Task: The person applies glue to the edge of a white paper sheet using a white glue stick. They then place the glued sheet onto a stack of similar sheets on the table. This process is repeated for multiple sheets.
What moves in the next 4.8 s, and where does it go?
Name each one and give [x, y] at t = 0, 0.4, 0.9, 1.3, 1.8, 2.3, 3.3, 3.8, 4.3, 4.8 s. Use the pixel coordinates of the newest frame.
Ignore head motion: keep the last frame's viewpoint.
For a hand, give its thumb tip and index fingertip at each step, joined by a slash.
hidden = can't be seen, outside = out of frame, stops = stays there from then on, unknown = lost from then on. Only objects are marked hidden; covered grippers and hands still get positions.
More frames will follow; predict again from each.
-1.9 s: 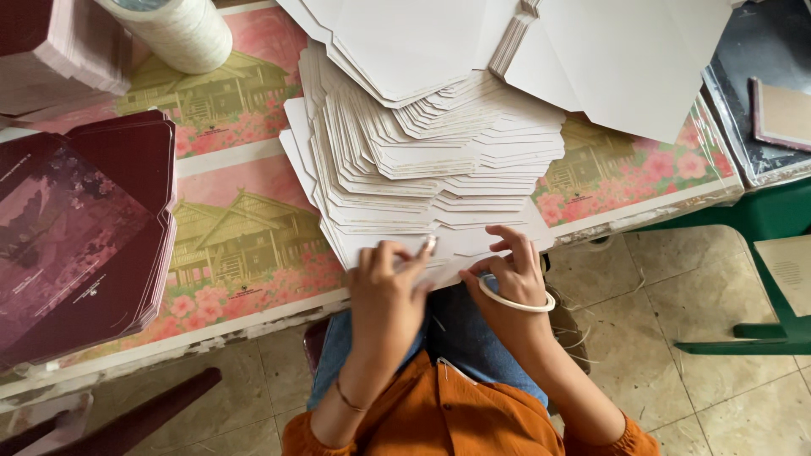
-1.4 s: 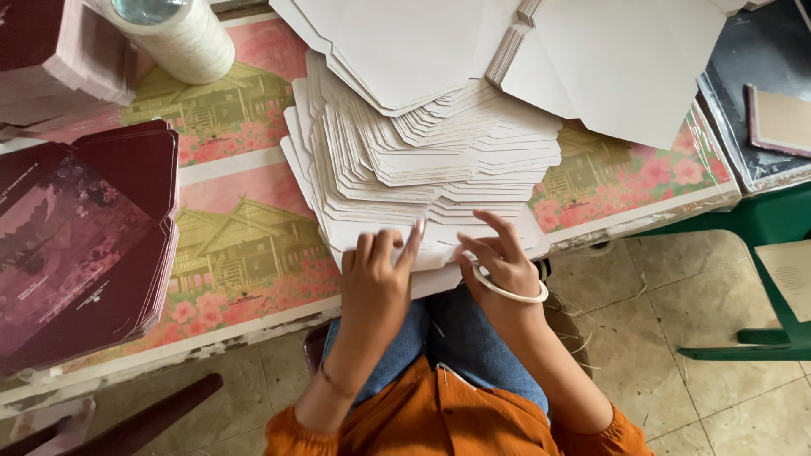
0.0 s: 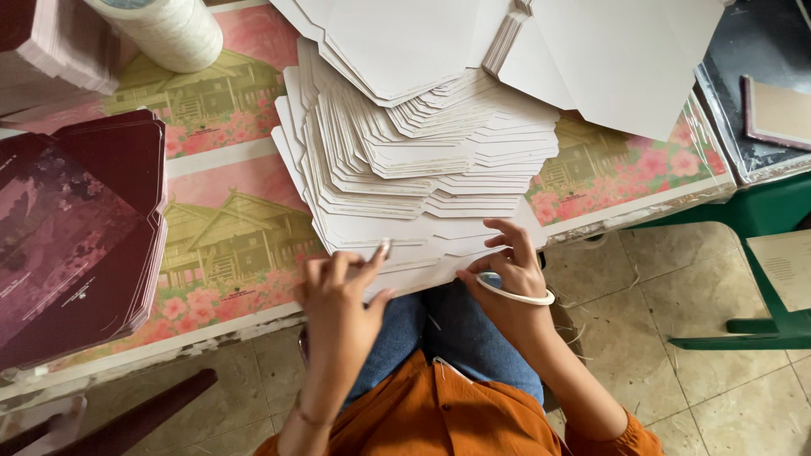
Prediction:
thin white tape roll: [514, 289] [526, 280] [512, 277] [500, 311] [442, 310] [512, 289] [494, 305] [437, 312] [513, 289] [516, 274]
left hand: [388, 293]/[380, 248] [413, 250]/[426, 217] [401, 282]/[422, 261] [405, 278]/[426, 259] [370, 297]/[361, 248] [429, 282]/[428, 244] [402, 278]/[425, 260] [371, 300]/[363, 248] [408, 284]/[402, 244] [401, 217]/[430, 193]
right hand: [460, 272]/[471, 275] [465, 248]/[478, 248] [460, 249]/[464, 250] [442, 280]/[444, 272] [390, 286]/[391, 282] [459, 265]/[472, 264] [440, 277]/[441, 272] [378, 296]/[387, 293] [458, 266]/[472, 268] [466, 241]/[466, 241]

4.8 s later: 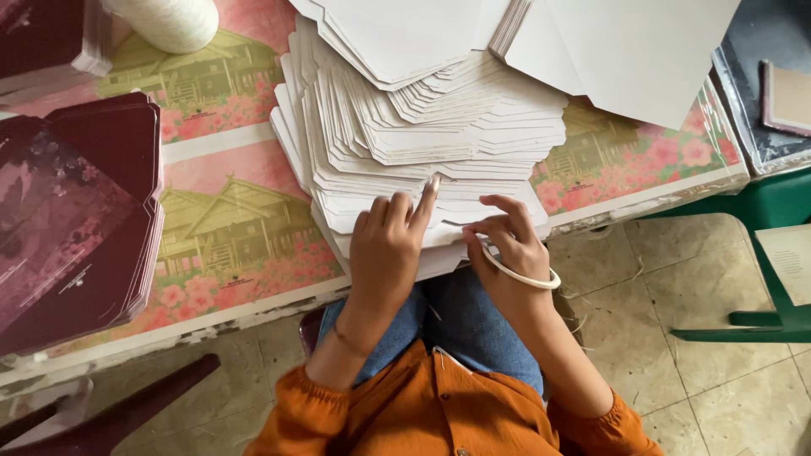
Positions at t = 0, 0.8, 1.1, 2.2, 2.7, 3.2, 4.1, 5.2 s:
thin white tape roll: [521, 266] [464, 299] [441, 302] [524, 267] [510, 305] [445, 295] [508, 275] [502, 284]
left hand: [404, 207]/[434, 182] [358, 277]/[362, 232] [370, 288]/[360, 234] [402, 239]/[423, 212] [420, 265]/[442, 245] [355, 277]/[350, 226] [419, 263]/[403, 213] [424, 258]/[439, 240]
right hand: [470, 232]/[470, 232] [407, 284]/[409, 277] [383, 287]/[387, 281] [466, 238]/[473, 238] [455, 268]/[457, 266] [385, 277]/[391, 272] [454, 251]/[467, 252] [450, 245]/[454, 247]

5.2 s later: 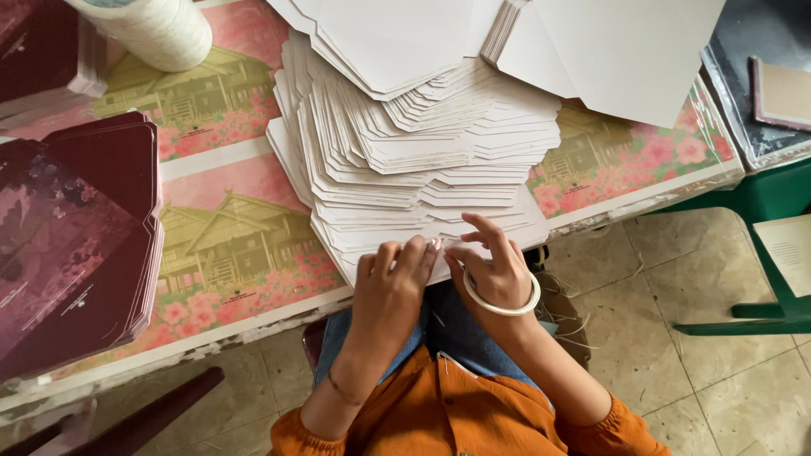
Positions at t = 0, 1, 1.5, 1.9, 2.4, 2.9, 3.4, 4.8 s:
thin white tape roll: [502, 289] [502, 296] [524, 284] [513, 264] [507, 294] [509, 290] [450, 305] [510, 265]
left hand: [424, 265]/[437, 247] [371, 295]/[358, 242] [445, 269]/[441, 230] [385, 242]/[403, 214] [424, 264]/[442, 239] [421, 272]/[444, 252] [362, 293]/[360, 246] [400, 205]/[422, 180]
right hand: [449, 252]/[453, 254] [442, 270]/[451, 267] [463, 250]/[477, 249] [464, 236]/[464, 228] [454, 265]/[458, 266] [466, 256]/[466, 256] [394, 295]/[401, 290] [460, 230]/[469, 237]

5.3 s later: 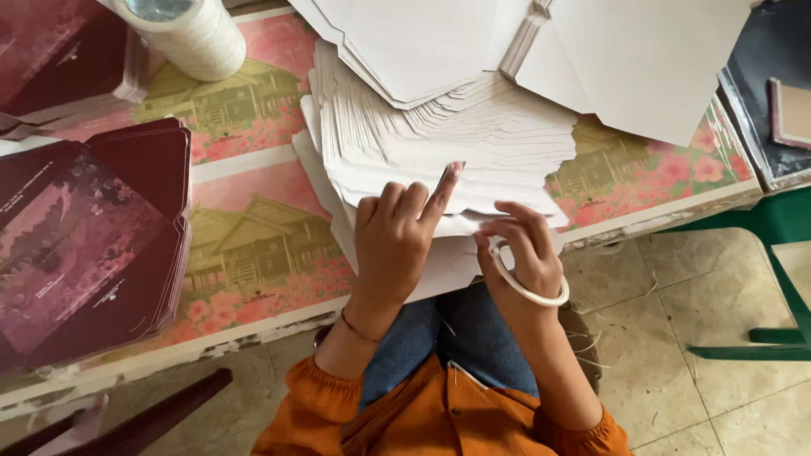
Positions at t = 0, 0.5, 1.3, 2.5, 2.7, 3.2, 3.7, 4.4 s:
thin white tape roll: [530, 274] [513, 276] [440, 286] [522, 300] [523, 316] [458, 314] [529, 296] [534, 275]
fanned stack of white envelope sheets: [437, 165] [434, 182] [431, 186] [435, 185] [435, 185] [435, 186] [434, 185] [439, 174]
left hand: [413, 191]/[456, 168] [440, 258]/[453, 242] [372, 275]/[366, 225] [441, 275]/[458, 254] [424, 277]/[444, 262] [382, 298]/[377, 250] [390, 303]/[386, 256] [430, 211]/[459, 182]
right hand: [480, 233]/[481, 231] [465, 246]/[468, 248] [385, 270]/[390, 265] [472, 264]/[474, 263] [470, 278]/[472, 276] [402, 302]/[410, 298] [479, 275]/[491, 278] [485, 242]/[485, 245]

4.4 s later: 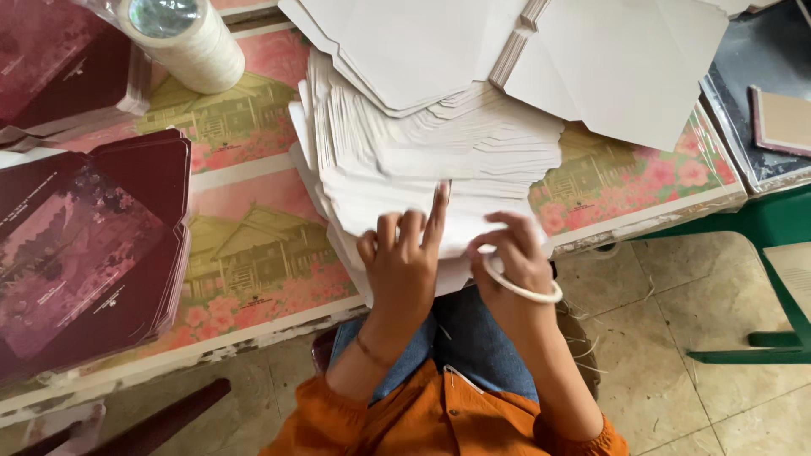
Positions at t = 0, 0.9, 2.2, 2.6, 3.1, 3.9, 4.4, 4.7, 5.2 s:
thin white tape roll: [522, 277] [458, 320] [541, 284] [514, 296] [491, 310] [519, 296] [537, 276] [518, 274] [513, 321]
left hand: [421, 216]/[447, 188] [375, 302]/[373, 260] [435, 216]/[470, 192] [420, 296]/[437, 274] [378, 288]/[373, 250] [382, 306]/[377, 258] [437, 236]/[440, 222] [412, 228]/[439, 209] [425, 278]/[447, 255]
right hand: [475, 246]/[475, 249] [402, 310]/[403, 308] [486, 242]/[492, 243] [465, 275]/[468, 273] [437, 296]/[437, 289] [466, 278]/[479, 280] [475, 250]/[486, 250] [470, 252]/[470, 239] [462, 286]/[464, 287]

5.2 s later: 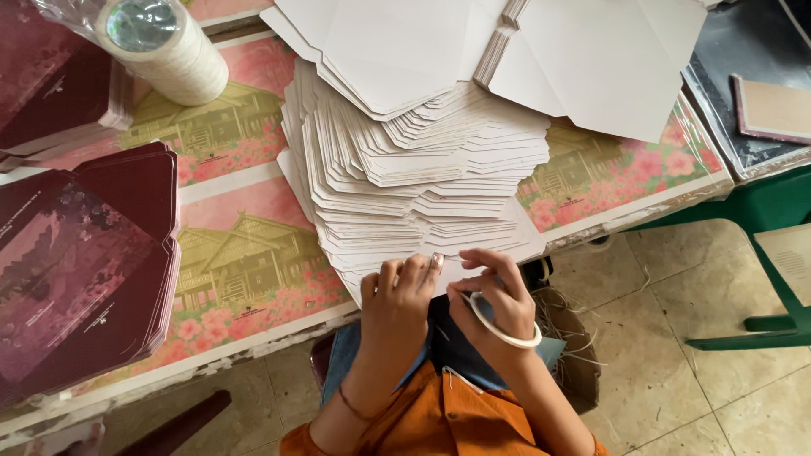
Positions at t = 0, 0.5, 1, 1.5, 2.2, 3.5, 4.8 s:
thin white tape roll: [504, 320] [445, 322] [515, 294] [531, 280] [507, 310] [513, 302] [480, 321]
left hand: [416, 281]/[438, 257] [374, 308]/[358, 260] [380, 308]/[367, 260] [434, 224]/[449, 204] [421, 288]/[441, 268] [411, 304]/[400, 266] [365, 304]/[367, 261]
right hand: [453, 287]/[454, 289] [390, 308]/[397, 309] [462, 279]/[472, 282] [471, 242]/[484, 246] [458, 280]/[461, 282] [458, 279]/[475, 276] [421, 300]/[421, 289]

